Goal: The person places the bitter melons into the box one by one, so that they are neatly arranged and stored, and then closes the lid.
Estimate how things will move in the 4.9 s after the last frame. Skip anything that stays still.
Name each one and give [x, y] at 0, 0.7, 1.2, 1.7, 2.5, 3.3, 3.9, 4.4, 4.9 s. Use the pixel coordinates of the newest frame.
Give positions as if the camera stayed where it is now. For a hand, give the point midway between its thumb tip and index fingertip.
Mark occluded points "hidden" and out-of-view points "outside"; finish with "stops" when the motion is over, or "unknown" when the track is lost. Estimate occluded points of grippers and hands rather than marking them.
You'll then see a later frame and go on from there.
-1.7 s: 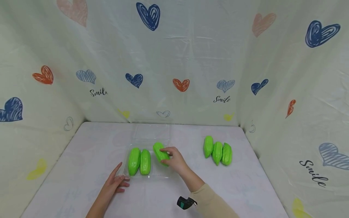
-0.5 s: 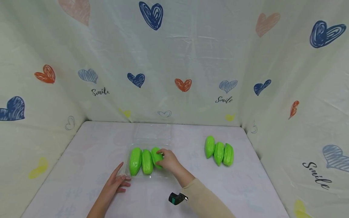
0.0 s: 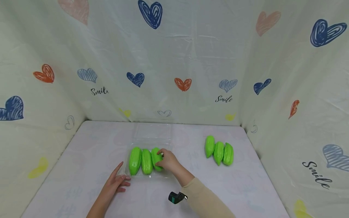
right hand: [154, 162] [153, 165] [154, 166] [159, 161] [179, 151] [199, 147] [207, 145] stops

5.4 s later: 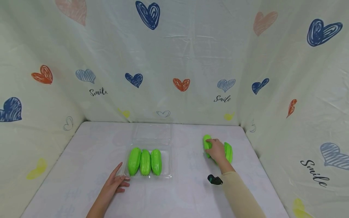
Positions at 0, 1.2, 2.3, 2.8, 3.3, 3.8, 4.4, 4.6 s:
green bitter melon: [207, 145] [204, 143] [184, 149] [176, 151] [167, 155] [165, 157] stops
right hand: [206, 147] [204, 144] [185, 151] [177, 154] [168, 157] [165, 158] stops

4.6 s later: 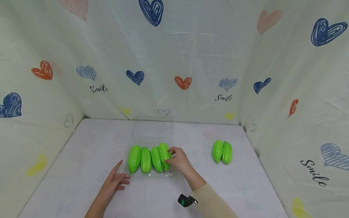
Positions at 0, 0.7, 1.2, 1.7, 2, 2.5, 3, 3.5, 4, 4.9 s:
right hand: [164, 158] [163, 159] [163, 158] [164, 158] [167, 156] [183, 151] [201, 148] [215, 149] [217, 149] [216, 152]

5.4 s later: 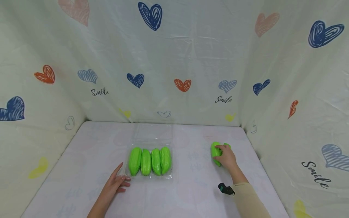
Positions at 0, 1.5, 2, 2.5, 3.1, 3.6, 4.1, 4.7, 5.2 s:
green bitter melon: [216, 153] [212, 151] [201, 152] [190, 154] [172, 159] [158, 162] [149, 161] [145, 160] [143, 159]
right hand: [215, 154] [211, 151] [200, 152] [190, 155] [171, 160] [157, 163] [147, 162] [141, 160] [138, 161]

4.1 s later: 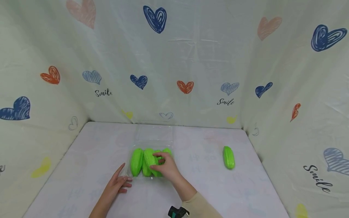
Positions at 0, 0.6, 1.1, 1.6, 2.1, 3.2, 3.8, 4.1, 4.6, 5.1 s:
green bitter melon: [151, 162] [147, 160] [145, 160] stops
right hand: [149, 163] [143, 160] [140, 161] [139, 163] [139, 163] [150, 160] [162, 157] [169, 155] [182, 154] [195, 153]

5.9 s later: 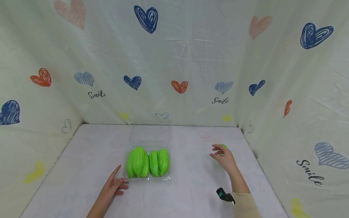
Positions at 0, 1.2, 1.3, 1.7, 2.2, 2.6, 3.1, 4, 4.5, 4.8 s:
green bitter melon: [225, 154] [225, 154] [225, 154] [224, 155] [224, 155] [224, 155] [223, 155] [213, 156] [202, 159] [195, 161]
right hand: [211, 151] [226, 155] [226, 155] [224, 155] [222, 156] [222, 155] [221, 155] [210, 157] [199, 160] [192, 163]

